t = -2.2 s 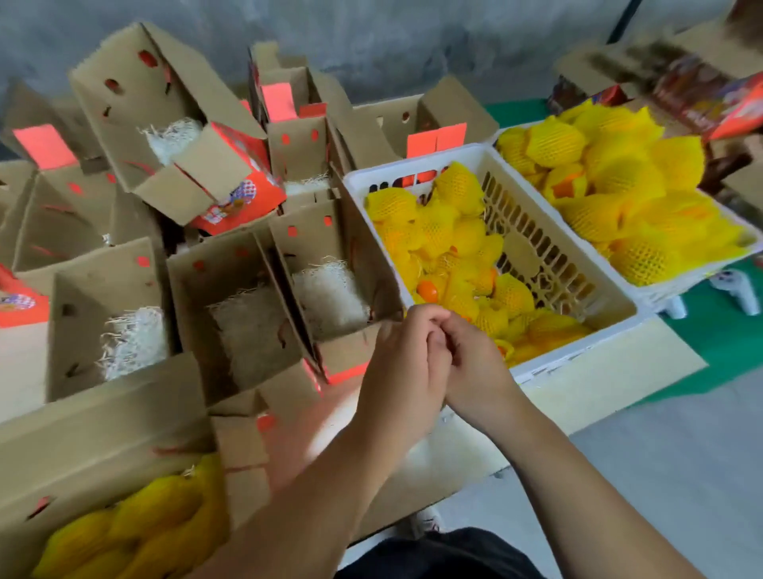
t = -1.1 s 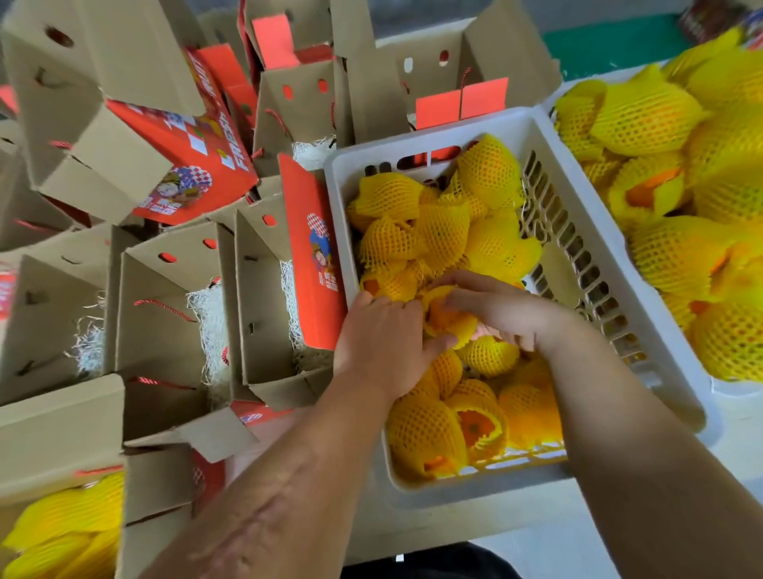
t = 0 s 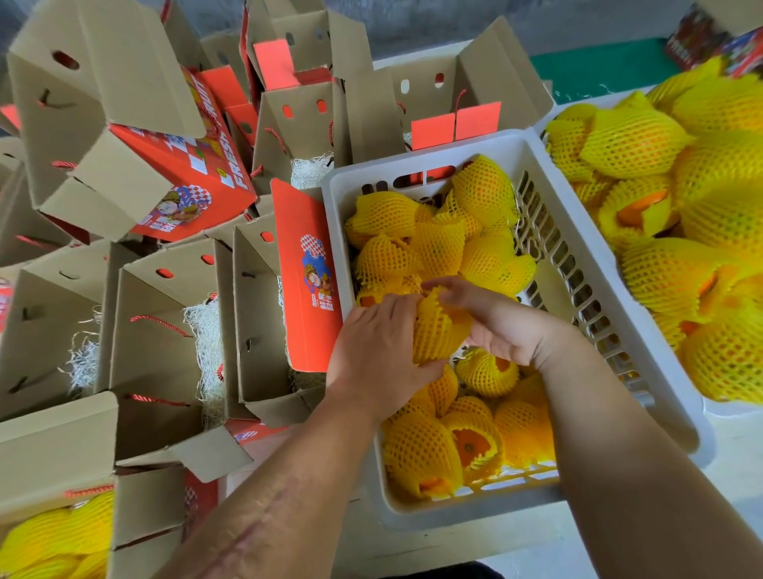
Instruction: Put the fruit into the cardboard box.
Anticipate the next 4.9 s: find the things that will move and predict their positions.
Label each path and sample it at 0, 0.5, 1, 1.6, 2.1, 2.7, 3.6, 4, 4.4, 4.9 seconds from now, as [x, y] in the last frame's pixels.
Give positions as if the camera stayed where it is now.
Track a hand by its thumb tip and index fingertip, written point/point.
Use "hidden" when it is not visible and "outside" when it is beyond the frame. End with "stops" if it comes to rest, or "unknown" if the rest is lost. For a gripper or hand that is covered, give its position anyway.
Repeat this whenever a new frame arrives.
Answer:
fruit in yellow foam net: [439, 325] [436, 324] [416, 324] outside outside outside outside outside outside outside
fruit in yellow foam net: hidden hidden [493, 281] [116, 442] [65, 485] [53, 499] [20, 528] [91, 508] [120, 506] [105, 513]
white paper strand: hidden hidden hidden [17, 496] outside outside outside outside outside outside
left hand: [449, 356]/[416, 297] [460, 351]/[419, 295] [450, 337]/[408, 286] outside outside/[5, 538] outside outside outside/[33, 574] outside/[28, 543] outside/[29, 513]
right hand: [435, 299]/[421, 286] [436, 268]/[451, 271] [462, 302]/[483, 298] outside/[20, 504] outside/[15, 524] outside/[6, 523] outside outside/[78, 508] [11, 552]/[122, 497] outside/[87, 507]

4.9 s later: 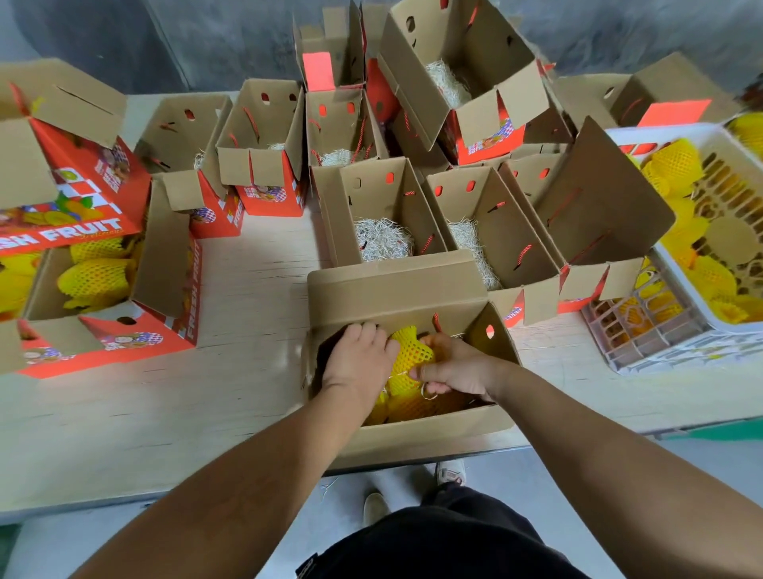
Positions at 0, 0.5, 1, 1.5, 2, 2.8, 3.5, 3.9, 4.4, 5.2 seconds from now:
fruit in yellow foam net: [695, 286] [695, 286] [695, 286] [695, 286] [695, 286] [697, 236] [688, 250] [682, 242] [695, 235] [520, 268]
fruit in yellow foam net: hidden hidden hidden [674, 219] [674, 219] [674, 219] [674, 219] [669, 213] [670, 231] [568, 269]
white paper strand: [427, 392] [425, 381] [582, 304] outside hidden hidden hidden hidden hidden hidden
left hand: [374, 357]/[383, 337] [389, 357]/[381, 343] [566, 315]/[574, 318] outside/[762, 263] [693, 241]/[679, 247] [716, 262]/[665, 217] [701, 261]/[669, 227] [696, 256]/[671, 221] [714, 247]/[690, 198] [568, 254]/[521, 244]
right hand: [411, 373]/[418, 342] [441, 352]/[437, 350] [603, 268]/[595, 258] outside [678, 267]/[682, 265] [709, 212]/[676, 232] [706, 234]/[661, 248] [699, 222]/[680, 213] [679, 242]/[697, 215] [594, 258]/[552, 250]

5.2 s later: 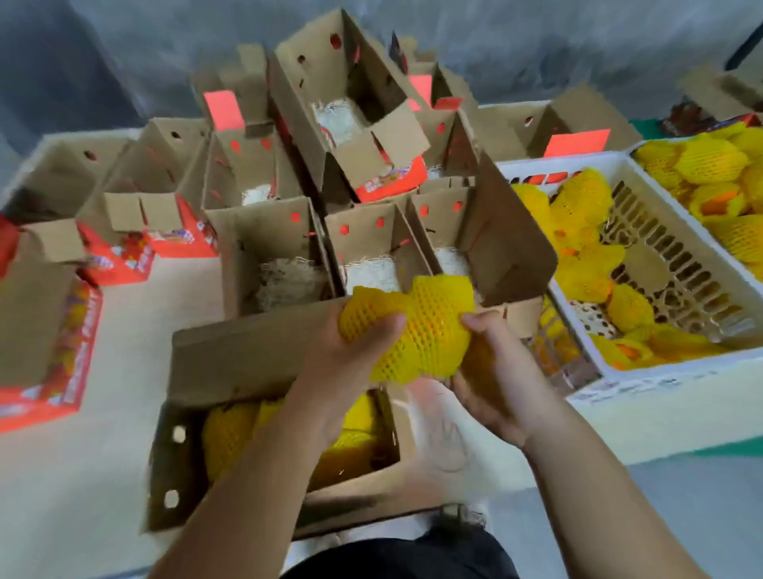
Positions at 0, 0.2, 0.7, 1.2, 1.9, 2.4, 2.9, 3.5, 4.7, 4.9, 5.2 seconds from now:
fruit in yellow foam net: [376, 328] [276, 371] [214, 392] [267, 388] [226, 483] hidden hidden hidden hidden hidden hidden
fruit in yellow foam net: [439, 322] [338, 363] [320, 401] [327, 410] stops
fruit in yellow foam net: hidden hidden hidden hidden hidden hidden [698, 281] hidden [598, 275] stops
left hand: [409, 316]/[383, 299] [295, 355]/[280, 337] [234, 382]/[213, 367] [217, 382]/[238, 412] [236, 370]/[247, 397] [337, 357]/[349, 375] [673, 279]/[658, 297] [591, 291]/[577, 297] [608, 298]/[577, 251] [604, 302]/[580, 264] [608, 297]/[582, 261]
right hand: [449, 316]/[421, 303] [328, 364]/[332, 345] [304, 415]/[339, 381] [249, 406]/[262, 376] [224, 483]/[231, 427] [277, 428]/[265, 414] [621, 307]/[620, 311] [616, 326]/[622, 291] [584, 265]/[571, 256] [557, 300]/[549, 276] [568, 313]/[553, 283]

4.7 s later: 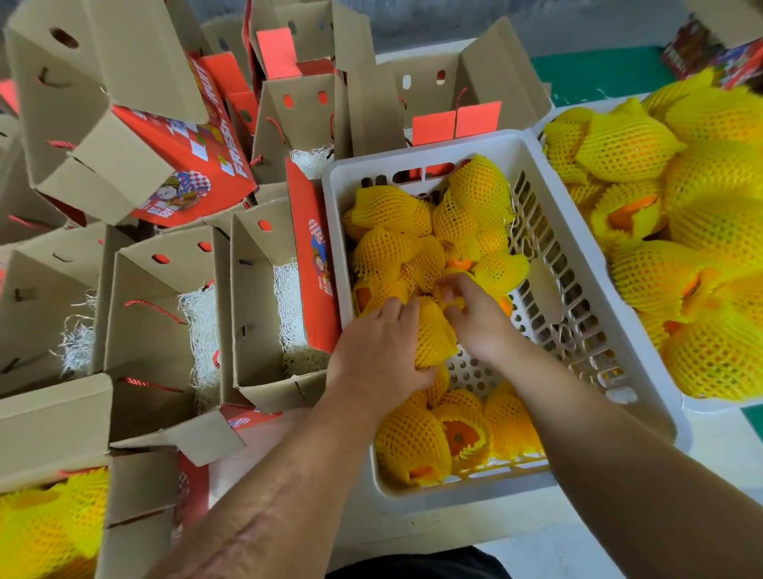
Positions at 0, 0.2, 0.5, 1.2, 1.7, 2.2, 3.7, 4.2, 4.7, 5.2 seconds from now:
fruit in yellow foam net: [432, 332] [434, 340] [435, 338] [423, 350] [152, 484] outside outside outside outside outside
fruit in yellow foam net: [453, 290] [461, 288] [458, 289] [488, 353] [307, 420] outside outside outside outside outside
left hand: [443, 362]/[416, 293] [440, 365]/[419, 311] [442, 361]/[419, 307] [457, 375]/[423, 318] [212, 480]/[208, 417] outside outside outside outside outside/[82, 524]
right hand: [444, 302]/[436, 285] [427, 336]/[426, 302] [436, 354]/[426, 313] [451, 390]/[479, 326] [249, 473]/[270, 397] outside outside outside outside outside/[79, 536]

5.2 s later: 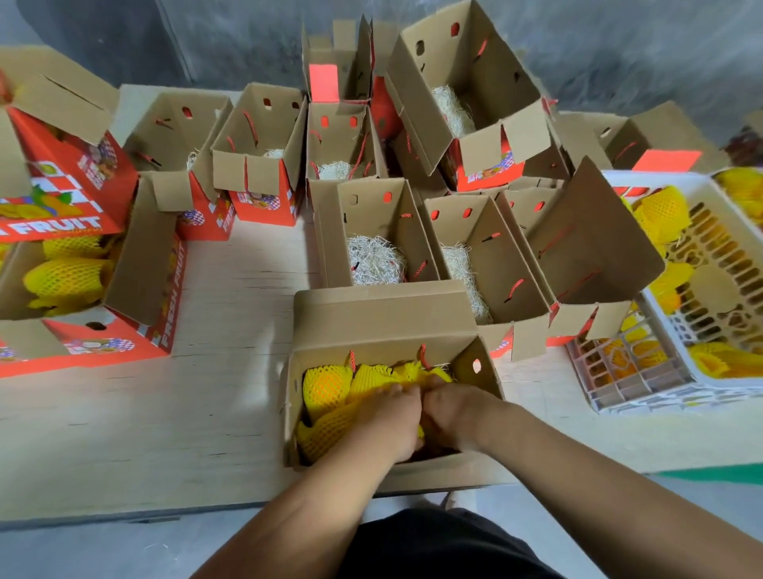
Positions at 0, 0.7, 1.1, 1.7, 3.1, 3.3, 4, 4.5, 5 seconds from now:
fruit in yellow foam net: [445, 391] [453, 420] stops
fruit in yellow foam net: [668, 276] [668, 276] [668, 276] [668, 276] outside [719, 205] [633, 285] [629, 289] [636, 285]
fruit in yellow foam net: hidden hidden hidden hidden hidden hidden [699, 267] [666, 290] [731, 266]
left hand: [420, 436]/[414, 395] [655, 310]/[661, 315] [722, 298]/[718, 302] [712, 280]/[702, 283] outside outside [717, 289]/[688, 252] [705, 289]/[672, 254] [718, 284]/[681, 250]
right hand: [438, 430]/[417, 402] [661, 320]/[667, 311] [718, 303]/[714, 292] [654, 312]/[665, 293] outside outside [670, 293]/[671, 266] [675, 311]/[672, 277] [736, 256]/[729, 263]

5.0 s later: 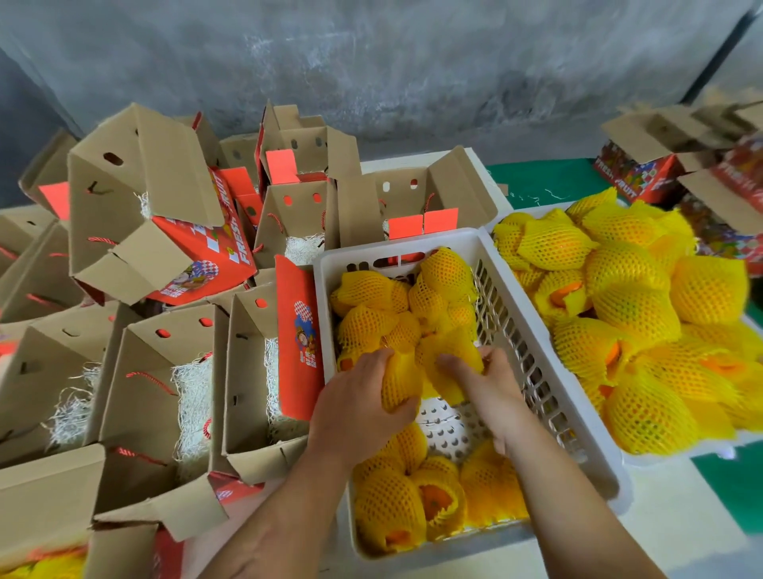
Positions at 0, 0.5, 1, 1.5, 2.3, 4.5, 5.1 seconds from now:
fruit in yellow foam net: [399, 377] [356, 389] outside outside outside outside outside
fruit in yellow foam net: [451, 361] [413, 408] [13, 551] outside outside outside outside
left hand: [421, 394]/[392, 348] [379, 410]/[353, 361] outside outside outside outside outside
right hand: [441, 353]/[461, 352] [424, 380]/[403, 378] outside/[12, 508] outside outside outside outside

